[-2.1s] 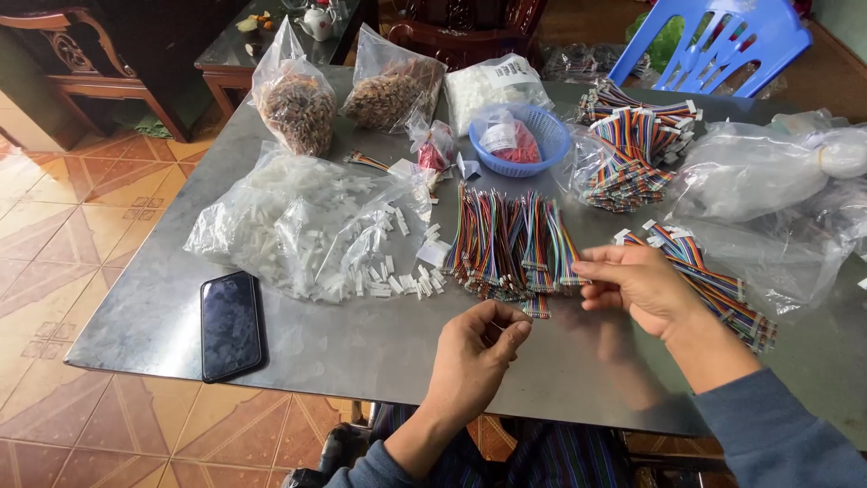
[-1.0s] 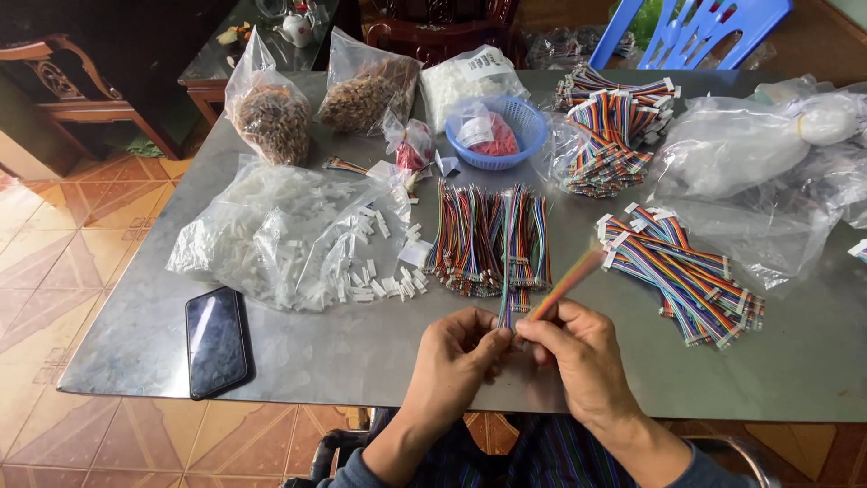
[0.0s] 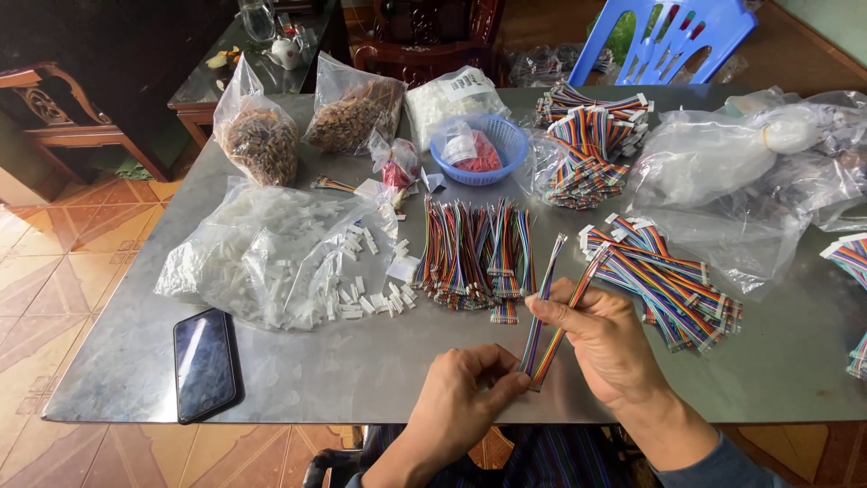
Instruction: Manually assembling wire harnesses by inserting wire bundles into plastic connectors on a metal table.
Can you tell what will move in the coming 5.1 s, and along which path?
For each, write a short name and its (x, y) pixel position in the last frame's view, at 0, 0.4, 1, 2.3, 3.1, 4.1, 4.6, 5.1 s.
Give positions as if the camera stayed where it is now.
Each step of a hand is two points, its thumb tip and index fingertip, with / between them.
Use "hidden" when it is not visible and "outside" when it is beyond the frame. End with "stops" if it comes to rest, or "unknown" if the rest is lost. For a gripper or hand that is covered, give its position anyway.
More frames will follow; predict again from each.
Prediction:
rainbow ribbon cable: (553, 314) (566, 342) (534, 395) (526, 350) (560, 369) (517, 330) stops
left hand: (526, 379)/(523, 387) (545, 408)/(531, 410) (507, 347)/(495, 351) (492, 335)/(485, 347) (418, 313)/(420, 316) (481, 319)/(488, 312) (482, 319)/(489, 318) (487, 324)/(490, 322)
right hand: (535, 308)/(545, 307) (555, 296)/(564, 294) (496, 362)/(516, 381) (502, 352)/(519, 368) (514, 327)/(523, 348) (501, 336)/(500, 348) (500, 337)/(501, 352) (503, 338)/(518, 362)

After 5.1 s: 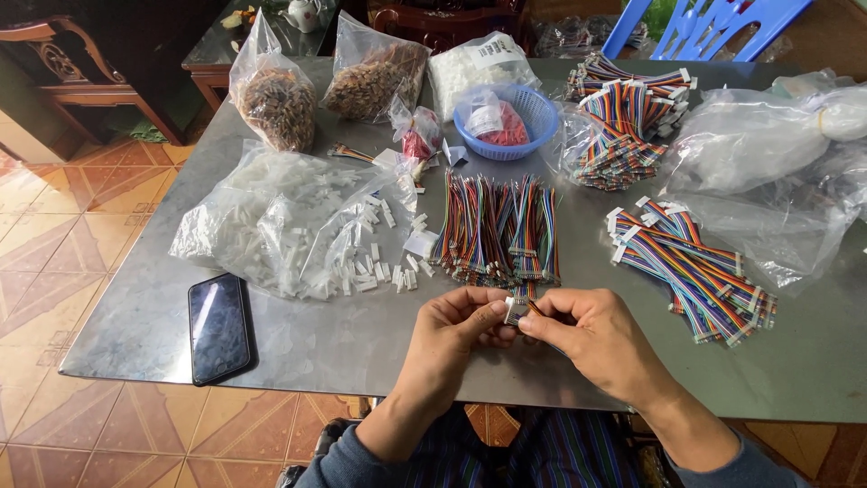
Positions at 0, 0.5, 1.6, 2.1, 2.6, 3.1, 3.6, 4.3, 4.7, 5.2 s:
rainbow ribbon cable: (538, 314) (542, 318) (541, 317) (539, 316) (534, 315) (535, 312) (549, 345) (569, 326) (517, 275) (546, 295)
white plastic connector: (511, 310) (513, 312) (510, 309) (510, 308) (510, 301) (513, 299) (511, 297) (567, 246) (497, 198) (553, 221)
left hand: (506, 305)/(508, 302) (508, 318)/(512, 306) (507, 312)/(510, 302) (505, 312)/(509, 302) (508, 307)/(511, 323) (506, 301)/(505, 323) (504, 298)/(499, 323) (558, 350)/(559, 331) (539, 333)/(539, 342) (554, 362)/(538, 375)
right hand: (521, 320)/(535, 344) (526, 319)/(533, 339) (520, 319)/(521, 337) (519, 319)/(515, 330) (516, 317)/(516, 338) (516, 316)/(518, 329) (514, 321)/(516, 336) (563, 271)/(555, 272) (523, 326)/(519, 324) (554, 296)/(558, 296)

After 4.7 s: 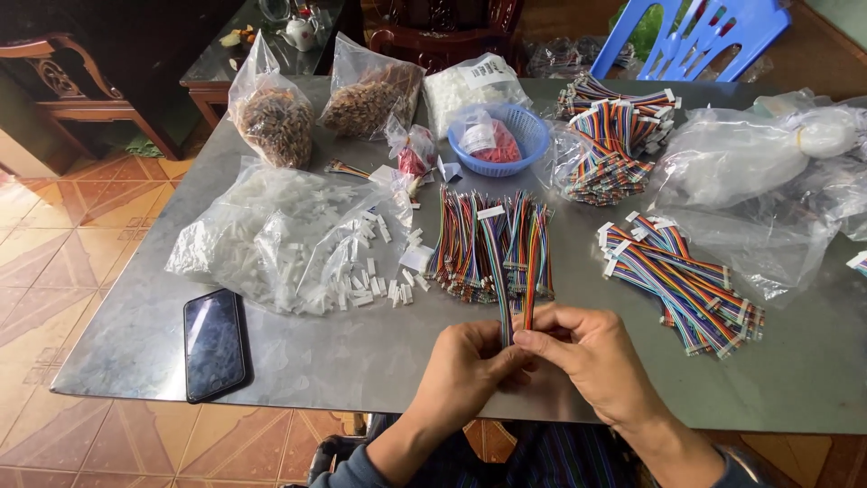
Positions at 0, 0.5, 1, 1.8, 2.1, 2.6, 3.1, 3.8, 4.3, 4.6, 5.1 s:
rainbow ribbon cable: (511, 287) (539, 307) (561, 372) (551, 383) (562, 378) (555, 377) (557, 383) (564, 389) (563, 394) (564, 385) (550, 363)
white plastic connector: (490, 213) (545, 235) (515, 292) (505, 321) (501, 327) (498, 318) stops
left hand: (533, 346)/(533, 354) (548, 374)/(533, 387) (535, 352)/(532, 302) (508, 317)/(497, 336) (507, 329)/(510, 331) (493, 316)/(500, 310) (494, 318)/(504, 312) (503, 327)/(508, 313) (506, 327)/(509, 313) (501, 325)/(507, 314) (499, 321)/(502, 312)
right hand: (517, 339)/(514, 336) (547, 308)/(552, 309) (544, 310)/(550, 322) (510, 334)/(512, 345) (526, 319)/(523, 327) (518, 323)/(512, 331) (517, 325)/(513, 332) (521, 322)/(518, 334) (526, 328)/(526, 342) (520, 326)/(527, 346) (516, 328)/(522, 343)

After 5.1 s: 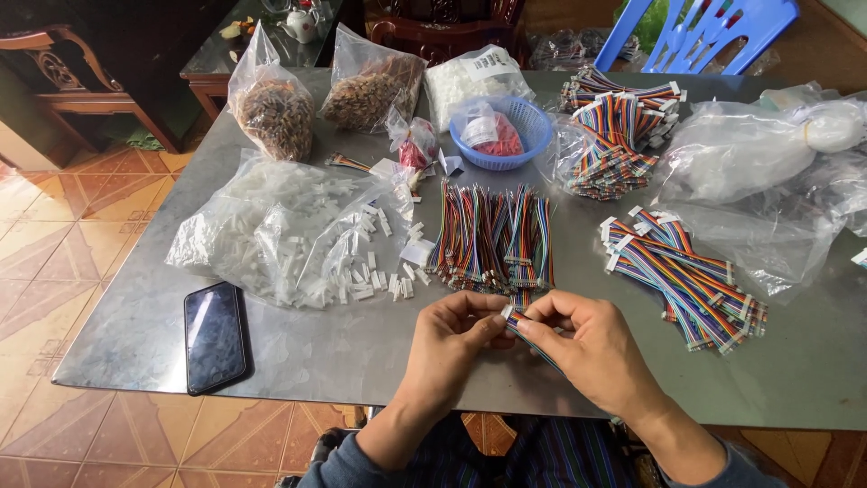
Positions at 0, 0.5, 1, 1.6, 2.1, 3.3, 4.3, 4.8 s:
rainbow ribbon cable: (553, 358) (562, 365) (555, 363) (547, 337) (557, 369) (645, 319) (665, 312) (665, 312)
white plastic connector: (507, 313) (509, 315) (510, 310) (509, 308) (494, 305) (592, 249) (602, 252) (608, 254)
rainbow ribbon cable: hidden hidden hidden hidden hidden hidden (573, 247) (541, 276)
left hand: (502, 315)/(506, 306) (505, 318)/(507, 309) (507, 311)/(513, 319) (505, 311)/(505, 323) (495, 300)/(493, 327) (500, 300)/(500, 314) (513, 314)/(512, 324) (548, 349)/(510, 332)
right hand: (519, 323)/(525, 338) (519, 321)/(520, 335) (520, 321)/(520, 341) (516, 331)/(507, 320) (512, 329)/(530, 359) (604, 268)/(617, 302) (573, 259)/(575, 236) (528, 305)/(539, 303)

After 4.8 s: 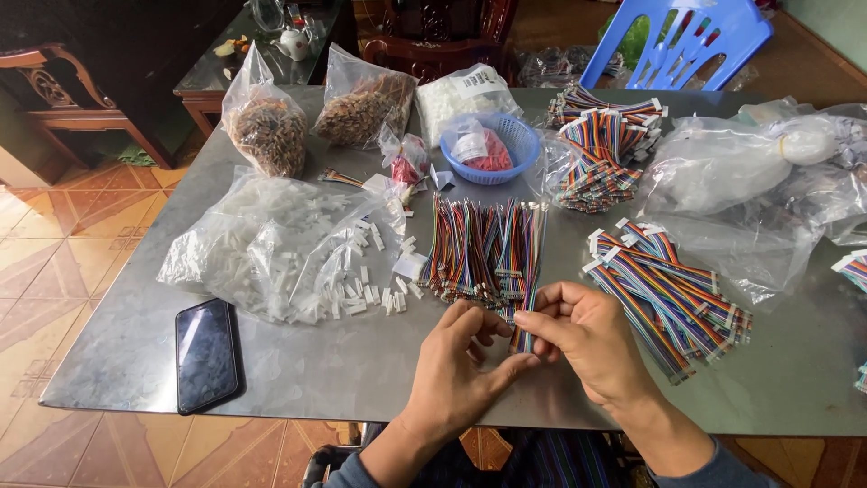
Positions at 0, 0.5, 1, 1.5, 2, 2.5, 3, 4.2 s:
rainbow ribbon cable: (528, 287) (512, 280) (521, 288) (537, 289) (561, 331) (545, 383) (549, 388) (560, 370)
left hand: (536, 360)/(499, 343) (511, 334)/(509, 340) (502, 328)/(499, 343) (513, 346)/(510, 360) (532, 385)/(516, 392) (512, 335)/(507, 330) (506, 335)/(492, 349) (420, 299)/(418, 294)
right hand: (517, 316)/(527, 314) (532, 295)/(516, 315) (516, 325)/(508, 325) (505, 335)/(507, 334) (547, 295)/(554, 302) (506, 339)/(520, 355) (500, 351)/(523, 369) (511, 328)/(519, 345)

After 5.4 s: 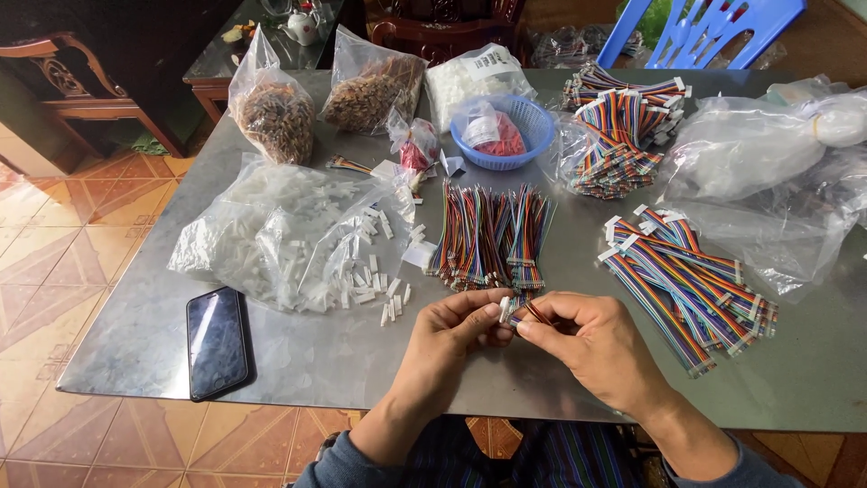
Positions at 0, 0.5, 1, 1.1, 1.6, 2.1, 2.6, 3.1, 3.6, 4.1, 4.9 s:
rainbow ribbon cable: (542, 323) (542, 323) (565, 365) (566, 365) (563, 369) (569, 372) (570, 367) (542, 331) (541, 329) (532, 323) (572, 313)
white plastic connector: (505, 310) (507, 312) (512, 318) (511, 318) (509, 321) (510, 320) (510, 318) (510, 319) (507, 320) (512, 310) (585, 245)
left hand: (499, 308)/(511, 295) (501, 311)/(512, 295) (507, 318)/(515, 301) (504, 320)/(516, 302) (495, 331)/(513, 310) (500, 329)/(517, 310) (501, 323)/(517, 306) (498, 324)/(514, 306) (500, 327)/(514, 309) (511, 317)/(512, 332) (574, 382)/(535, 397)
right hand: (519, 324)/(516, 336) (521, 323)/(529, 343) (523, 328)/(528, 348) (523, 329)/(532, 349) (516, 329)/(519, 347) (522, 330)/(523, 346) (517, 333)/(519, 344) (520, 333)/(532, 350) (518, 330)/(515, 346) (515, 328)/(513, 345) (581, 274)/(563, 278)

